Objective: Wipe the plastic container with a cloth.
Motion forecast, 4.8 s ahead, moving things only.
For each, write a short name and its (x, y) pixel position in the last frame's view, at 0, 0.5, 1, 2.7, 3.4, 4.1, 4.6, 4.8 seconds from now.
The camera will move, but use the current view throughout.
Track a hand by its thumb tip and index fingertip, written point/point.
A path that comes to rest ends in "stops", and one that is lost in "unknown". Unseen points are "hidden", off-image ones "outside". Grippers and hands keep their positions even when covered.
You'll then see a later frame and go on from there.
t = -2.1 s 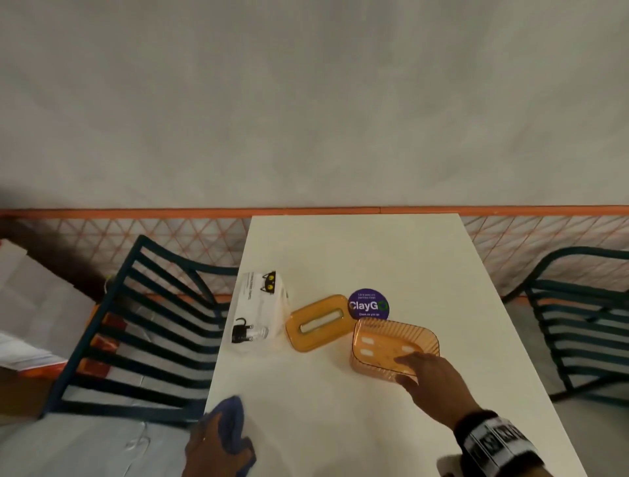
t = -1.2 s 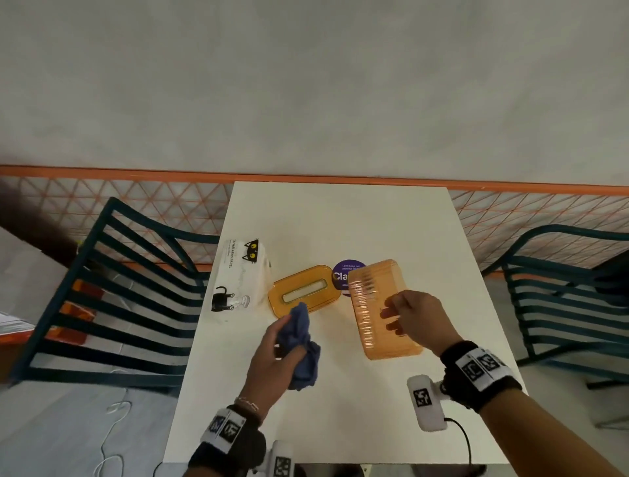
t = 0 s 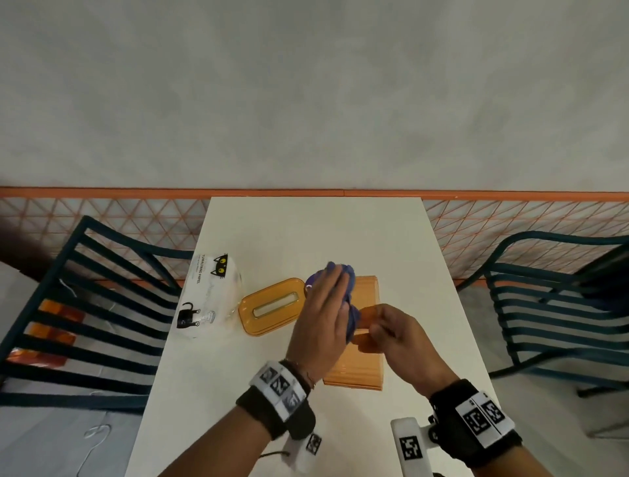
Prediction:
ribbed orange plastic container: (356, 332) (349, 327) (356, 342) (341, 304) (343, 271) (366, 256) (355, 284) (360, 272)
blue cloth: (342, 298) (322, 292) (293, 306) (202, 289) (128, 314) outside (223, 319) (130, 325)
left hand: (342, 303)/(344, 271) (344, 289)/(357, 265) (330, 286)/(345, 268) (300, 274)/(316, 286) (286, 288)/(277, 254) (310, 282)/(304, 245) (185, 308)/(245, 295) (318, 307)/(307, 269)
right hand: (378, 329)/(361, 320) (386, 346)/(358, 313) (400, 352)/(363, 324) (379, 301)/(366, 298) (376, 284)/(361, 279) (368, 278)/(358, 278) (380, 294)/(366, 289) (379, 288)/(374, 280)

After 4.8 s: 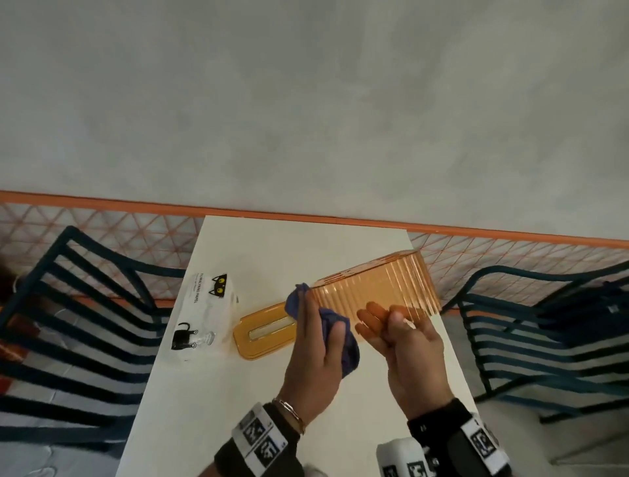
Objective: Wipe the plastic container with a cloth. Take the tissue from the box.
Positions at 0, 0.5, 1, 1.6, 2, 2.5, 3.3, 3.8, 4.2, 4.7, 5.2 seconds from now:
ribbed orange plastic container: (376, 296) (379, 292) (362, 349) (364, 376) (369, 378) (360, 341) (314, 376) (279, 386) (273, 391) stops
blue cloth: (326, 328) (326, 317) (355, 315) (332, 321) (316, 372) (305, 397) (176, 433) stops
left hand: (341, 328)/(328, 291) (358, 342)/(368, 303) (383, 330)/(370, 284) (360, 306)/(362, 304) (326, 342)/(345, 349) (300, 374)/(327, 375) (217, 392)/(195, 378) (228, 410)/(227, 396) (233, 390)/(220, 385) (216, 357)/(190, 314) (181, 323)/(187, 311)
right hand: (395, 311)/(389, 304) (381, 313)/(369, 289) (380, 344)/(366, 330) (415, 382)/(385, 381) (411, 370)/(405, 368) (381, 357)/(377, 347) (320, 412)/(292, 394) (267, 429)/(264, 423) (263, 417)/(251, 413) (268, 333)/(264, 330) (229, 298)/(224, 277)

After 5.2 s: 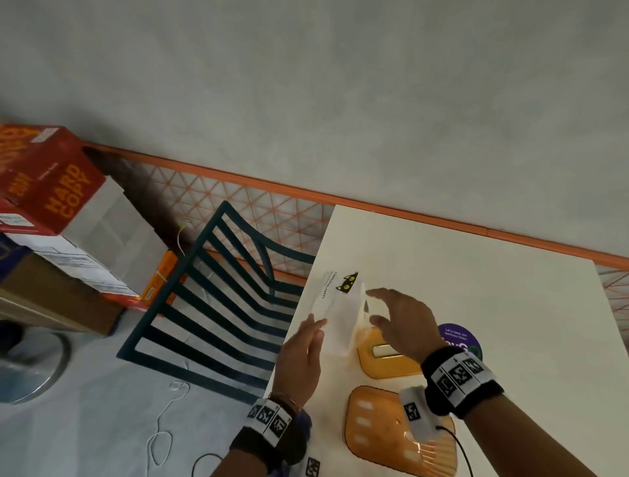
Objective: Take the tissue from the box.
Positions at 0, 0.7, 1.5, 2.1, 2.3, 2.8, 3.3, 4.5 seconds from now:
tissue pack with cat print: (336, 313) (317, 309) (322, 322) (328, 314) stops
white tissue stack: hidden hidden hidden (333, 312) (333, 313) (330, 312) (329, 312) (348, 324)
left hand: (320, 331)/(325, 318) (273, 315)/(286, 316) (301, 339)/(301, 351) (320, 324)/(308, 307) (319, 330)/(304, 312) (321, 335)/(307, 322) (323, 340)/(305, 325) (340, 338)/(332, 312)
right hand: (371, 317)/(367, 291) (320, 274)/(319, 271) (315, 271)/(320, 269) (339, 298)/(341, 276) (339, 301)/(342, 276) (336, 301)/(341, 272) (333, 304)/(340, 276) (364, 326)/(359, 301)

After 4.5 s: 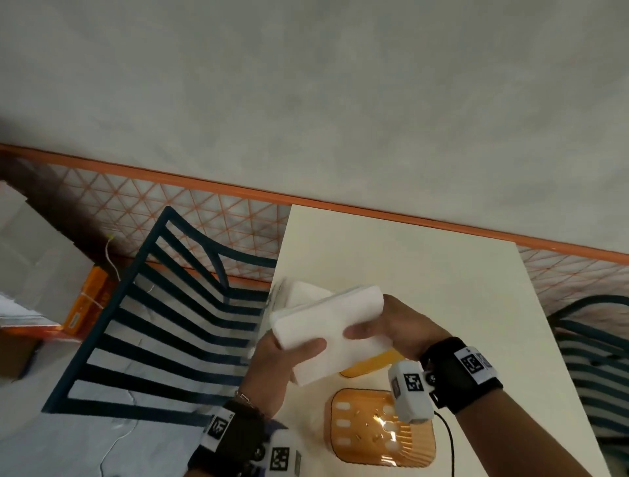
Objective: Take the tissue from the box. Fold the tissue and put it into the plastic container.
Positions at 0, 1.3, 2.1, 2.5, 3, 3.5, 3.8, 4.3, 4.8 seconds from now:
white tissue stack: (329, 332) (458, 444) (400, 432) (384, 428) (382, 426) (378, 418) (378, 421) stops
left hand: (323, 349)/(309, 320) outside/(427, 377) (376, 430)/(374, 416) (363, 418)/(344, 399) (364, 409)/(343, 386) (383, 431)/(381, 427) (373, 432)/(367, 420) (312, 340)/(309, 328) (314, 344)/(281, 315)
right hand: (347, 333)/(338, 307) (451, 440)/(432, 416) (423, 428)/(411, 415) (402, 428)/(413, 418) (402, 419)/(401, 404) (392, 439)/(386, 427) (394, 438)/(384, 415) (420, 409)/(413, 394) (425, 407)/(419, 398)

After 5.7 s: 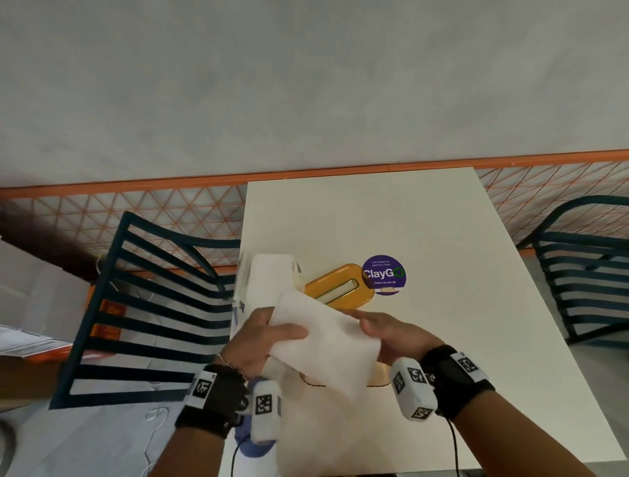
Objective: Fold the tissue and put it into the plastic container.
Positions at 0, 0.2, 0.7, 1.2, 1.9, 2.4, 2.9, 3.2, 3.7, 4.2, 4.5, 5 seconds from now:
ribbed orange plastic container: (371, 375) (371, 375) (371, 375) (371, 375) (371, 375) (371, 375) (371, 375) (345, 363) (336, 369) (321, 347) (325, 347) (332, 350)
white tissue stack: (325, 342) (337, 354) (343, 355) (346, 355) (352, 354) (349, 356) (332, 354) stops
white tissue stack: hidden hidden hidden hidden hidden hidden hidden hidden hidden (264, 280) (266, 283) (282, 320)
left hand: (306, 334)/(306, 315) (321, 340)/(314, 330) (319, 356)/(315, 358) (325, 362)/(311, 340) (329, 369)/(337, 339) (329, 367)/(336, 342) (309, 343)/(289, 326) (297, 343)/(293, 348) (259, 308)/(248, 302) (268, 307)/(243, 293) (267, 301)/(259, 299) (275, 310)/(277, 298)
right hand: (352, 320)/(330, 319) (355, 350)/(346, 335) (363, 346)/(372, 333) (369, 336)/(371, 329) (379, 340)/(377, 331) (370, 349)/(366, 345) (386, 344)/(396, 337) (391, 347)/(393, 352) (359, 360)/(367, 318) (355, 369)/(363, 315) (354, 370)/(363, 314) (321, 327)/(334, 296)

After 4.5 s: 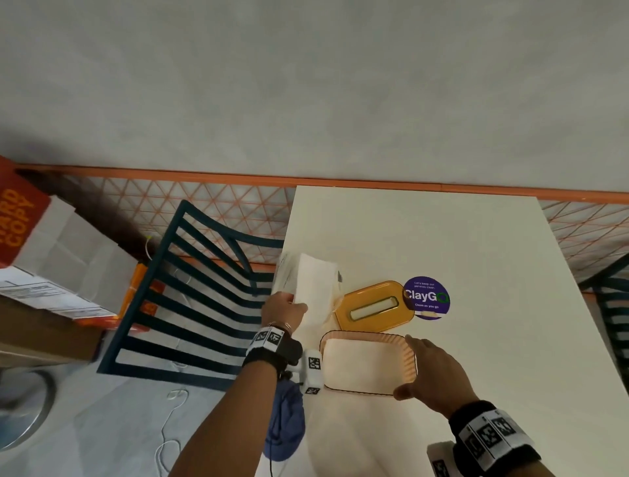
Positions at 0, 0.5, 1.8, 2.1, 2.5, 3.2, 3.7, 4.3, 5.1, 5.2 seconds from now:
white tissue stack: (316, 288) (349, 333) (379, 371) (387, 370) (378, 368) (389, 378) stops
white tissue stack: hidden hidden hidden hidden hidden (312, 287) (314, 286) (354, 340) (373, 334) (371, 338)
left hand: (306, 305)/(298, 302) (320, 317)/(321, 305) (344, 373)/(342, 336) (351, 358)/(357, 332) (345, 370)/(359, 352) (315, 319)/(283, 297) (310, 298)/(300, 295) (336, 334)/(332, 311) (387, 354)/(368, 338) (382, 355)/(367, 339)
right hand: (390, 392)/(404, 336) (365, 342)/(377, 312) (391, 360)/(396, 351) (394, 359)/(395, 338) (386, 364)/(379, 351) (413, 365)/(412, 349) (408, 360)/(418, 346) (380, 357)/(370, 326) (381, 347)/(385, 322) (378, 348)/(378, 330)

